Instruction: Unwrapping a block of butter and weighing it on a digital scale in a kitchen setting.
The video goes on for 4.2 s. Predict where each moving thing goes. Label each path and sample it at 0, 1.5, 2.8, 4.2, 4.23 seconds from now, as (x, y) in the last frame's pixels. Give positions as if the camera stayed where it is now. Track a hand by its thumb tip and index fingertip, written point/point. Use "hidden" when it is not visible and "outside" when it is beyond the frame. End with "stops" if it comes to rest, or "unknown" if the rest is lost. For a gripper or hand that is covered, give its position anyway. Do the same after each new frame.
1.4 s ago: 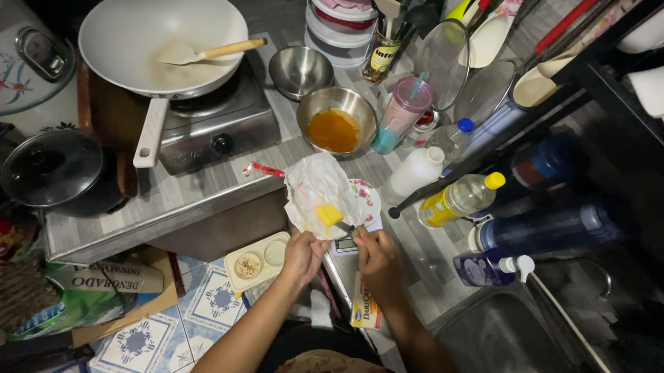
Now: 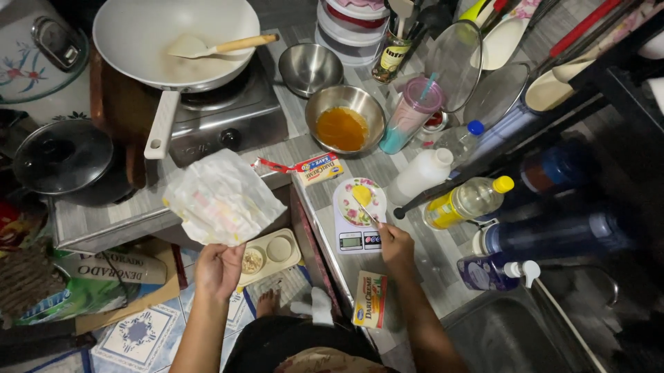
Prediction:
small wooden-handled knife: (372, 219) (376, 206) (361, 209) (374, 239) (374, 239)
white butter-smeared paper wrapper: (223, 199) (310, 235) (311, 282) (310, 293) (310, 293)
left hand: (226, 245)/(226, 223) (262, 254)/(264, 230) (266, 233)/(293, 239) (241, 238)/(258, 238) (241, 238)/(257, 238)
right hand: (375, 227)/(373, 230) (343, 230)/(361, 224) (345, 221)/(348, 224) (378, 247)/(380, 231) (379, 246)/(381, 231)

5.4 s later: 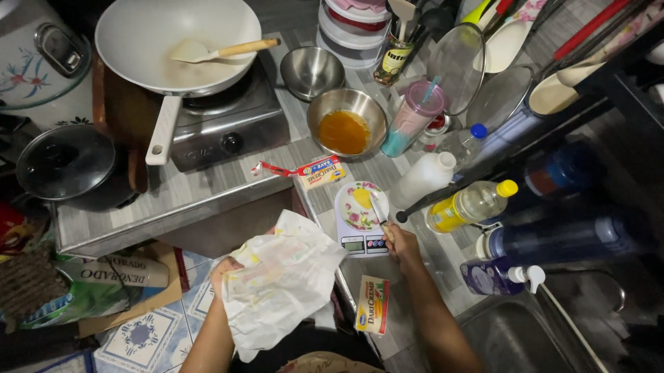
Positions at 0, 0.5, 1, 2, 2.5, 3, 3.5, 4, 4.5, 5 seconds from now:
small wooden-handled knife: (382, 220) (388, 219) (388, 227) (390, 223) (361, 224) (355, 241) (360, 253) (365, 265) (392, 258) (412, 253)
white butter-smeared paper wrapper: (278, 282) (297, 277) (277, 279) (278, 276) (306, 291) (299, 271) (297, 273) (336, 257) (380, 262) (411, 263)
left hand: (253, 251)/(268, 247) (260, 254)/(276, 247) (238, 261)/(251, 257) (229, 267)/(252, 242) (265, 255)/(302, 241) (265, 231)/(307, 223) (308, 238)/(320, 246) (331, 242)/(330, 232) (349, 256)/(353, 242) (391, 326)/(381, 269)
right hand: (392, 223)/(383, 239) (395, 231)/(393, 232) (392, 239)/(396, 241) (400, 241)/(392, 250) (341, 230)/(326, 230) (308, 248)/(333, 258) (310, 278)/(312, 282) (329, 274)/(355, 276) (371, 263)/(375, 252) (395, 267)/(414, 257)

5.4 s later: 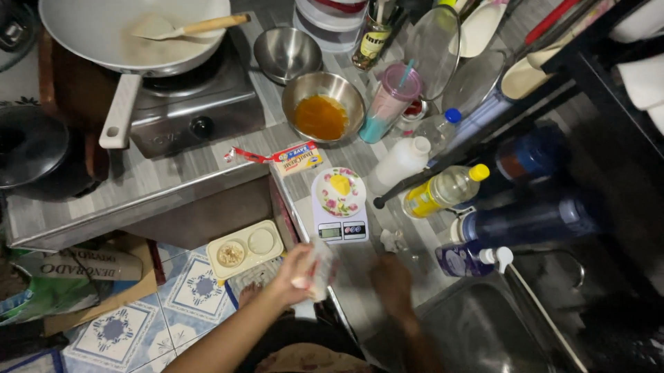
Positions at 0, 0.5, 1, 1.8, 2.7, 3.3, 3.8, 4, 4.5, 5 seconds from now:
small wooden-handled knife: (363, 237) (321, 237) (315, 229) (340, 224) (363, 201) hidden hidden hidden hidden hidden
printed Dari Creme butter wrapper: (316, 269) (279, 266) (267, 271) (266, 268) (265, 235) (289, 218) (300, 212) (303, 212) (311, 211) (313, 207)
yellow butter block: hidden hidden hidden (295, 255) (289, 221) (310, 210) (317, 208) (317, 210) (322, 212) (319, 206)
left hand: (313, 247)/(329, 252) (272, 263)/(270, 224) (272, 262)/(277, 218) (271, 251)/(271, 209) (268, 231)/(256, 193) (297, 222)/(269, 186) (299, 244)/(287, 240) (287, 249)/(290, 237) (314, 253)/(304, 245) (301, 227)/(292, 231)
right hand: (371, 268)/(373, 269) (300, 264)/(310, 230) (300, 251)/(314, 234) (322, 234)/(321, 242) (329, 212)/(343, 204) (307, 233)/(315, 228) (317, 231)/(330, 216) (315, 235)/(328, 217) (317, 235)/(335, 214) (319, 230)/(336, 209)

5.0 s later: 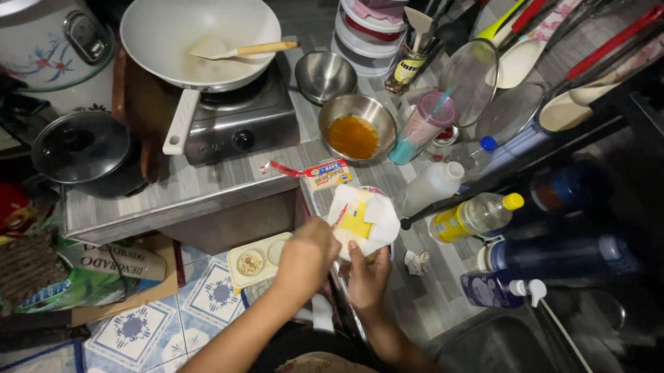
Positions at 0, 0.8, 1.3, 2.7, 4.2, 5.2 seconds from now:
small wooden-handled knife: hidden hidden hidden hidden (386, 230) (342, 256)
printed Dari Creme butter wrapper: (362, 220) (352, 232) (355, 235) (348, 249) (331, 219) (318, 209)
yellow butter block: (355, 221) (348, 231) (351, 230) (346, 245) (338, 217) (320, 212)
left hand: (337, 240)/(328, 243) (336, 216)/(323, 221) (319, 215)/(317, 229) (316, 220)/(311, 224) (269, 265)/(334, 233) (311, 255)/(316, 232)
right hand: (352, 244)/(369, 225) (349, 254)/(362, 233) (364, 252)/(360, 241) (366, 264)/(367, 245) (372, 231)/(375, 223) (338, 258)/(342, 247)

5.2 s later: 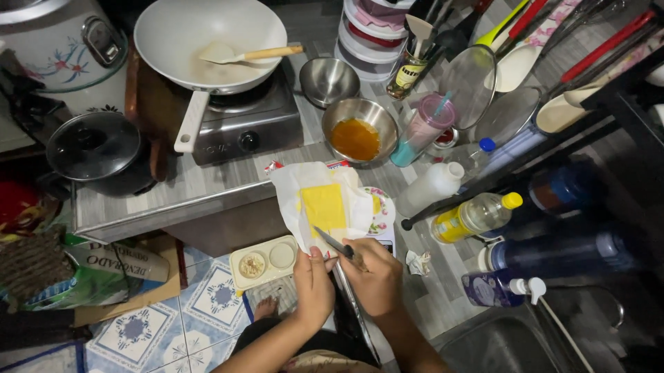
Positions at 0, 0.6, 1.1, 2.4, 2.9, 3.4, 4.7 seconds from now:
small wooden-handled knife: (343, 250) (332, 239) (404, 235) (411, 235) (406, 232) (397, 217) (387, 222)
printed Dari Creme butter wrapper: (321, 205) (324, 204) (339, 207) (354, 225) (349, 231) (333, 205) (301, 194)
yellow butter block: (323, 208) (327, 207) (335, 211) (352, 227) (349, 235) (336, 206) (306, 196)
left hand: (313, 250)/(318, 228) (321, 248)/(327, 233) (310, 233)/(322, 221) (314, 206)/(346, 209) (322, 235)/(331, 234) (302, 197)/(322, 195) (246, 191)/(291, 182)
right hand: (340, 252)/(343, 242) (344, 247)/(346, 250) (386, 244)/(383, 241) (392, 249)/(397, 241) (385, 240)/(386, 235) (379, 227)/(377, 225) (390, 229)/(387, 235)

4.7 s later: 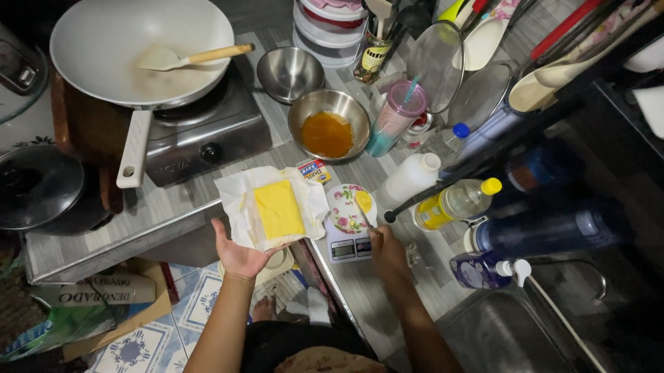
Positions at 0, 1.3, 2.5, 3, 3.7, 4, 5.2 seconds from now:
small wooden-handled knife: (367, 222) (382, 235) (360, 175) (386, 185) (395, 185) (396, 188) (332, 175)
printed Dari Creme butter wrapper: (273, 207) (282, 216) (305, 192) (283, 184) (310, 216) (291, 220) (213, 214)
yellow butter block: (279, 209) (282, 217) (331, 194) (348, 192) (356, 189) (360, 184) (336, 207)
left hand: (212, 215)/(261, 196) (248, 222)/(274, 209) (296, 202)/(320, 187) (276, 201)/(287, 183) (300, 238)/(324, 227) (306, 245)/(323, 226) (220, 244)/(231, 222)
right hand: (371, 230)/(370, 234) (383, 245)/(379, 248) (319, 194)/(343, 189) (345, 180)/(363, 181) (347, 184)/(375, 185) (342, 184)/(377, 175) (326, 210)/(344, 188)

